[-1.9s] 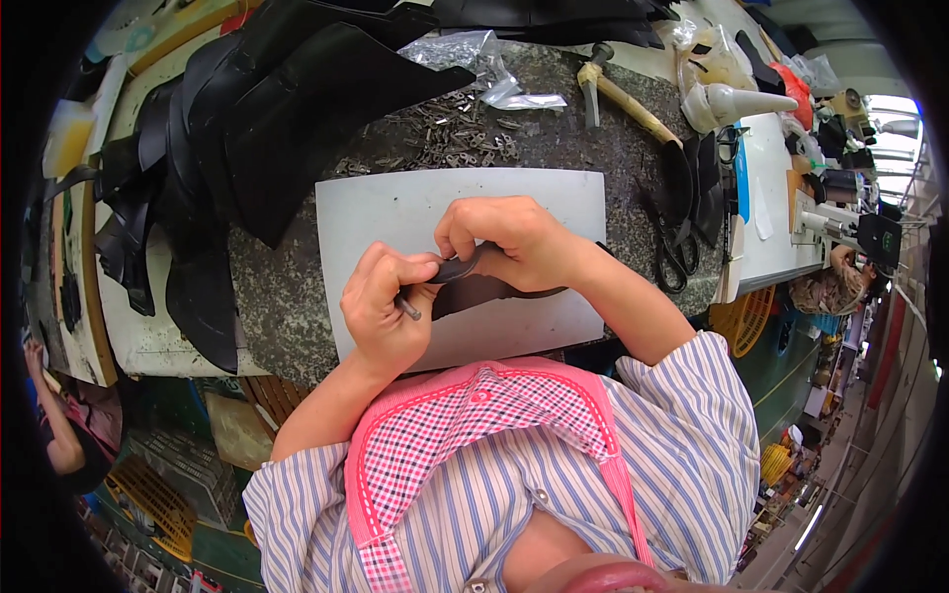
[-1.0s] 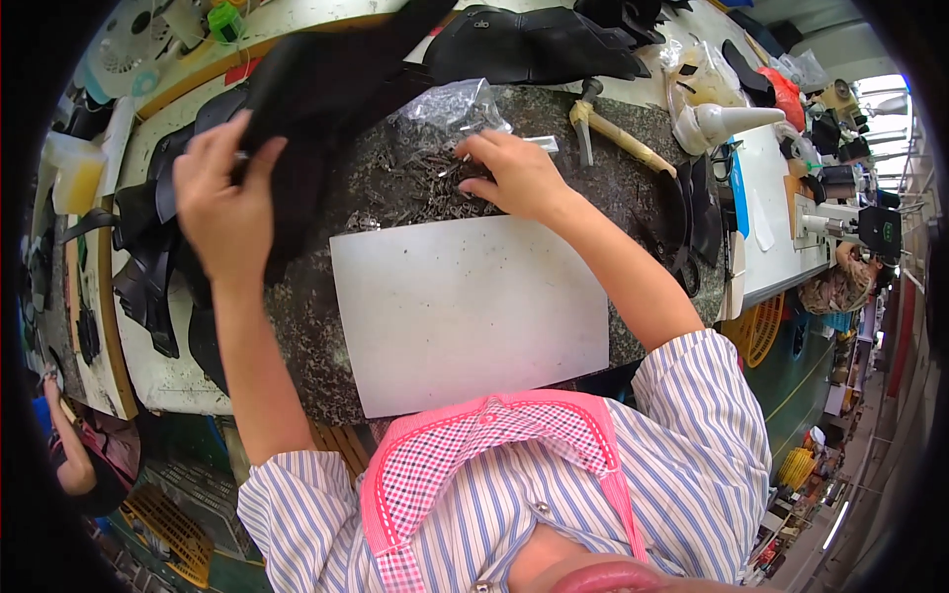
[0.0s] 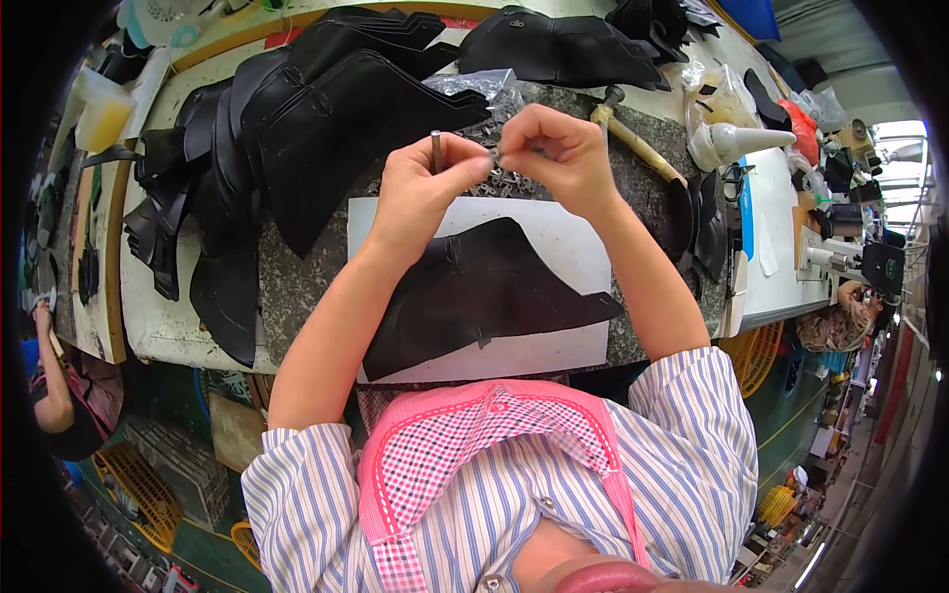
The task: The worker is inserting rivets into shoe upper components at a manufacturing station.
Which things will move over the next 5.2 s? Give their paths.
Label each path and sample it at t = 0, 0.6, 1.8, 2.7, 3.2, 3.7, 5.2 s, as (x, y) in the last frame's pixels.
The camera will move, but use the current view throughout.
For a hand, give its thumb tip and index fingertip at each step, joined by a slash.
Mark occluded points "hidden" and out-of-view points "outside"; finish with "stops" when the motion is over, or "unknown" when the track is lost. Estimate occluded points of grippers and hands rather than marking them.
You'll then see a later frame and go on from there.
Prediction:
slim metal rod tool: (437, 151) (455, 183) (442, 280) (390, 262) (384, 288) (395, 300) (439, 377)
black leather shoe upper: (482, 294) (482, 294) (482, 294) (478, 274) (464, 297) (467, 301) (478, 321)
small metal rivet ornament: (495, 159) (504, 201) (496, 316) (451, 291) (449, 284) (449, 296) (452, 307)
left hand: (485, 161)/(485, 161) (501, 201)/(502, 206) (475, 302)/(497, 280) (425, 288)/(386, 224) (426, 293)/(427, 275) (436, 307)/(436, 285) (443, 326)/(443, 319)
right hand: (503, 167)/(514, 159) (519, 210)/(521, 197) (491, 321)/(507, 302) (470, 277)/(454, 273) (465, 293)/(453, 279) (457, 304)/(463, 292) (477, 320)/(485, 312)

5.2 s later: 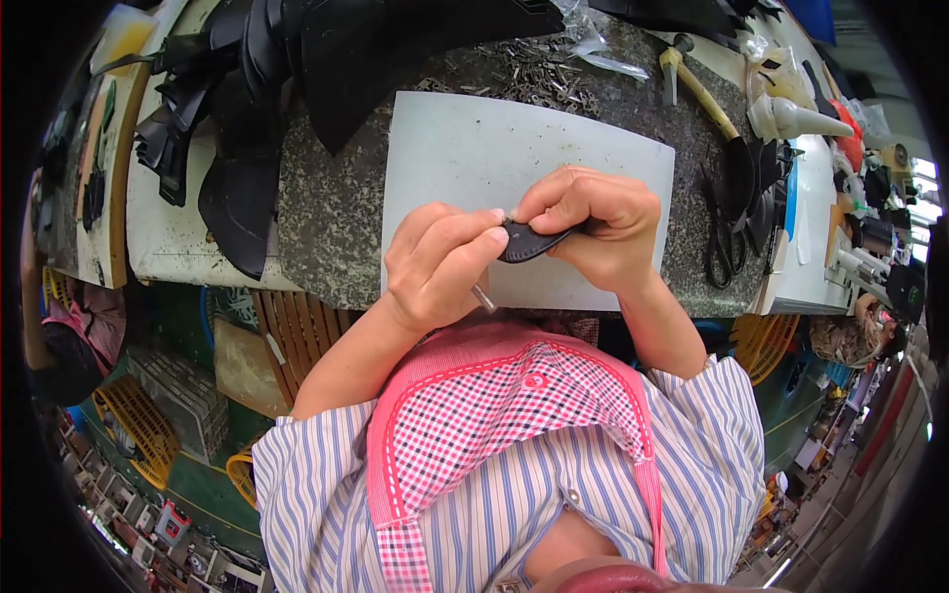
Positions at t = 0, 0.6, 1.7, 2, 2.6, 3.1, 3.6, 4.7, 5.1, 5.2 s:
slim metal rod tool: (483, 298) (471, 233) (501, 165) hidden hidden hidden (514, 129) (451, 182) (425, 163) (428, 184)
black leather shoe upper: (529, 242) (528, 245) outside stops
black leather shoe upper: (393, 52) (393, 52) (536, 204) (528, 224) (528, 224) (528, 224) (528, 224) (516, 203) (504, 205) (505, 211)
small metal rivet ornament: hidden hidden hidden hidden (576, 60) (557, 122) (573, 161) (566, 215) (532, 197) (518, 199)
left hand: (493, 240)/(498, 229) (515, 230)/(506, 219) (504, 207)/(502, 135) (563, 107)/(536, 65) (566, 81)/(551, 73) (552, 118)/(550, 133) (570, 158)/(586, 146) (481, 210)/(462, 128) (480, 206)/(452, 150) (490, 214)/(476, 175)
right hand: (534, 237)/(547, 227) (544, 240)/(567, 222) (537, 76)/(541, 62) (571, 60)/(556, 45) (584, 54)/(590, 51) (574, 139)/(571, 111) (585, 162)/(589, 145) (585, 205)/(558, 189) (545, 196)/(529, 177) (527, 205)/(522, 184)

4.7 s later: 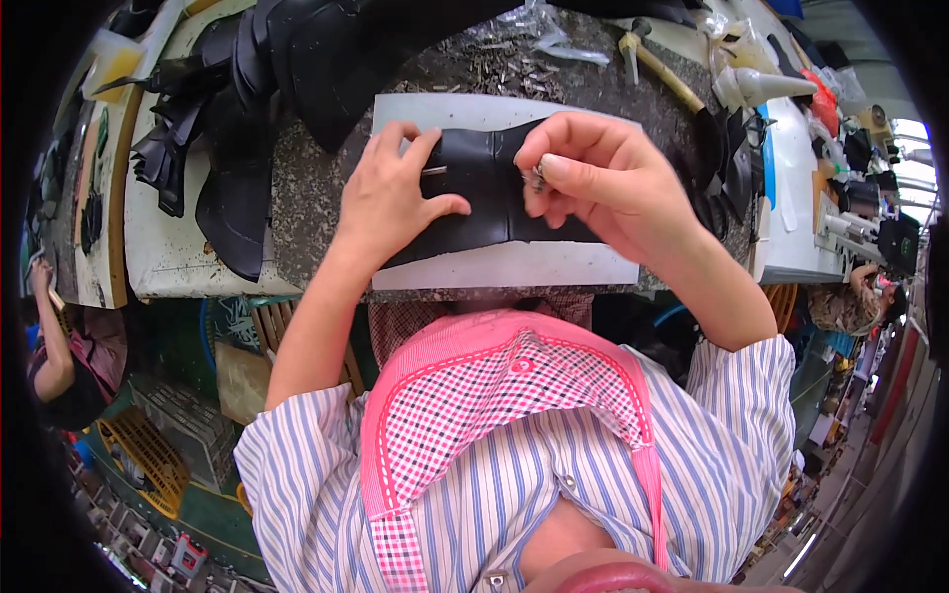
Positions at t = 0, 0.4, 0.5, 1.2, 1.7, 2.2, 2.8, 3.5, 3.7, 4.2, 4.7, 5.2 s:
slim metal rod tool: (433, 172) (408, 156) (411, 173) (412, 200) (424, 222) (471, 255) (448, 215) (455, 179) (457, 167) (462, 145) (489, 107) (496, 134)
black leather shoe upper: (497, 190) (486, 192) (486, 195) (487, 195) (497, 173) (504, 221) (509, 217) outside outside stops
black leather shoe upper: (371, 52) (371, 52) (371, 52) (371, 52) (371, 52) (371, 52) (371, 52) (423, 13) (380, 8) (500, 200) (523, 195) (523, 195)
small metal rivet ornament: (535, 178) (508, 176) (495, 180) (478, 189) (482, 191) (479, 179) hidden hidden hidden hidden hidden hidden
small metal rivet ornament: hidden hidden hidden hidden hidden hidden hidden hidden hidden hidden (551, 96) (555, 161)
left hand: (463, 197)/(439, 121) (462, 192)/(433, 143) (470, 196)/(455, 163) (484, 208)/(468, 180) (481, 204)/(466, 181) (471, 212)/(472, 191) (490, 204)/(479, 197) (398, 39)/outside (330, 3)/outside (484, 168)/(488, 106) (543, 112)/(538, 104) (552, 155)/(566, 154)
right hand: (551, 167)/(526, 157) (520, 173)/(504, 158) (504, 184)/(498, 166) (486, 194)/(491, 183) (486, 197)/(497, 181) (503, 193)/(518, 178) (521, 212)/(541, 193) outside (559, 62)/(562, 54) (548, 67)/(549, 59) (568, 106)/(565, 84) (565, 185)/(564, 163)

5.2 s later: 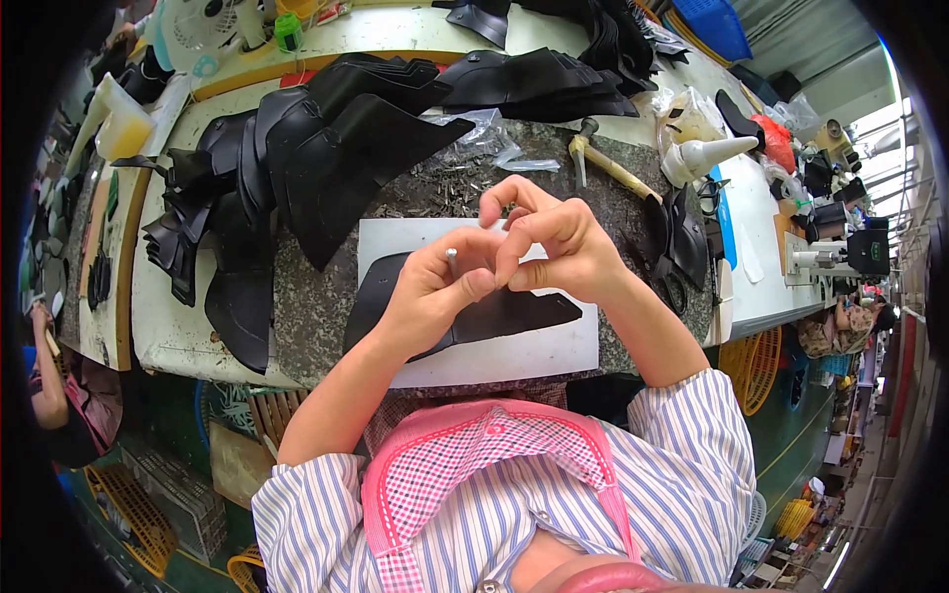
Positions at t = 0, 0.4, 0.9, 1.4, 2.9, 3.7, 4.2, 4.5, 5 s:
slim metal rod tool: (452, 262) (442, 291) (388, 301) (353, 307) (418, 388) (397, 299) (420, 274) (431, 262) (413, 254)
black leather shoe upper: (482, 311) (482, 311) (482, 311) (419, 305) (444, 342) (473, 258) (510, 75) stops
black leather shoe upper: (356, 160) (356, 160) (356, 160) (356, 160) (356, 160) (356, 160) (347, 135) (462, 291) (479, 315)
small metal rivet ornament: (500, 282) (500, 299) (439, 288) (416, 301) (433, 313) hidden hidden hidden hidden
left hand: (497, 278)/(511, 272) (492, 296)/(508, 270) (410, 301)/(377, 256) (410, 316)/(399, 288) (426, 326)/(421, 324) (461, 282)/(432, 229) (339, 132)/(322, 109) (442, 274)/(434, 224) (467, 257)/(466, 253)
right hand: (509, 300)/(506, 283) (500, 301)/(504, 288) (447, 294)/(447, 283) (422, 306)/(424, 294) (453, 325)/(466, 310) (534, 227)/(548, 221) (477, 173)/(474, 157) (485, 175)/(481, 165) (481, 262)/(483, 245)

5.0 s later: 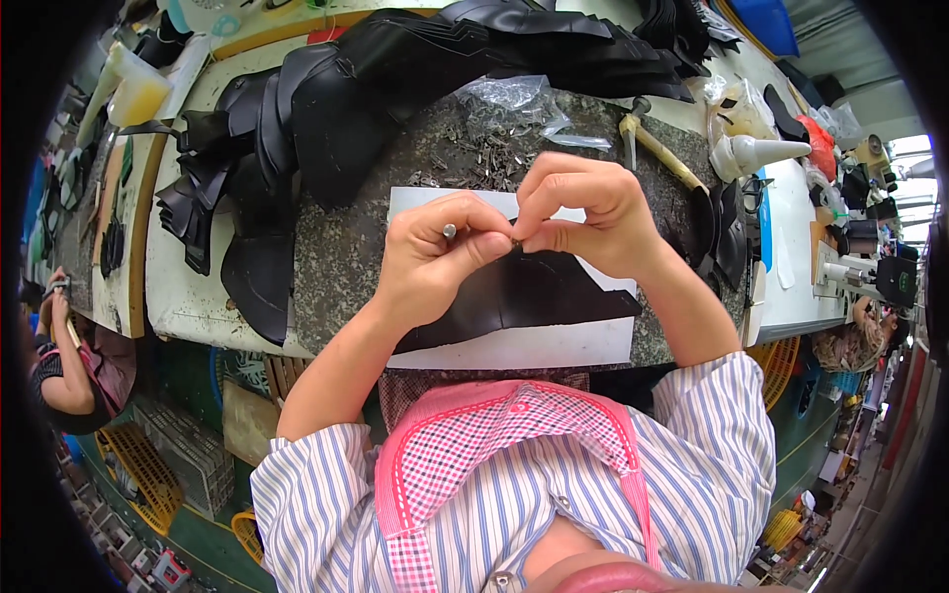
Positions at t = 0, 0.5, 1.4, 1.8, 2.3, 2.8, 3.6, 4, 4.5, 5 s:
slim metal rod tool: (449, 234) (456, 260) (402, 258) (413, 284) (417, 298) (421, 313) (407, 306) (399, 303) (400, 313) (441, 305)
black leather shoe upper: (512, 296) (512, 296) (489, 293) (483, 315) (486, 309) (497, 289) (510, 310) (554, 310) (552, 318) (508, 326)
small metal rivet ornament: (515, 239) (510, 286) (466, 271) (470, 291) (479, 300) (481, 304) hidden hidden hidden hidden
left hand: (509, 241)/(508, 236) (515, 274)/(533, 262) (441, 283)/(423, 248) (457, 294)/(461, 277) (464, 307)/(466, 284) (479, 318)/(469, 294) (424, 266)/(420, 261) (430, 270)/(424, 269) (436, 282)/(420, 283) (493, 293)/(478, 286)
right hand: (524, 249)/(529, 231) (520, 295)/(527, 281) (474, 276)/(469, 260) (482, 296)/(485, 281) (487, 304)/(493, 292) (486, 312)/(494, 303) (451, 285)/(470, 270) (467, 302)/(490, 299) (471, 319)/(496, 310) (505, 312)/(527, 286)

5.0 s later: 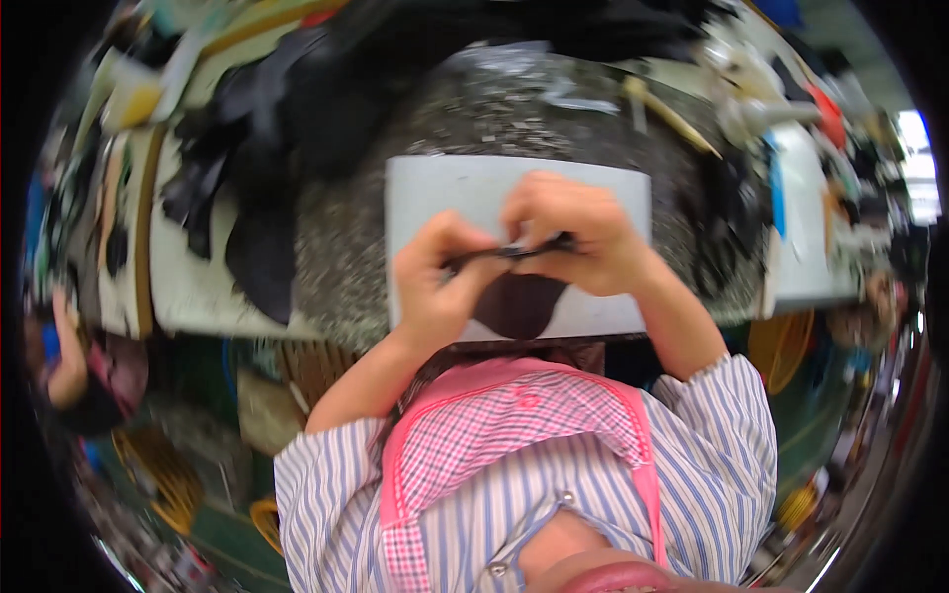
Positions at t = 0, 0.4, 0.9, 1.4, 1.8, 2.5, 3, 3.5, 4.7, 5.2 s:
slim metal rod tool: (448, 271) hidden hidden hidden hidden (466, 221) (447, 226) (403, 221) (475, 226) (483, 239)
black leather shoe upper: (519, 289) outside (610, 51) stops
black leather shoe upper: (356, 89) (356, 89) (344, 80) (351, 99) (460, 160) (441, 169) stops
small metal rivet ornament: hidden hidden hidden (477, 101) (621, 90) (512, 249) (504, 242) hidden hidden hidden
small metal rivet ornament: hidden hidden hidden hidden hidden hidden hidden hidden (528, 224) (527, 261)
left hand: (502, 256)/(485, 249) (382, 72)/(337, 13) (302, 78)/(291, 25) (313, 104)/(306, 49) (432, 182)/(413, 101) (508, 228)/(514, 241) (495, 233)/(499, 234) (454, 218)/(439, 196) (519, 233)/(519, 224) (527, 258)/(531, 236)
right hand: (516, 274)/(538, 245) outside (456, 116)/(454, 102) (490, 108)/(482, 96) (630, 95)/(628, 82) (520, 243)/(525, 233) (515, 242)/(516, 232) (605, 150)/(604, 144) (531, 231)/(534, 216) (527, 265)/(535, 251)

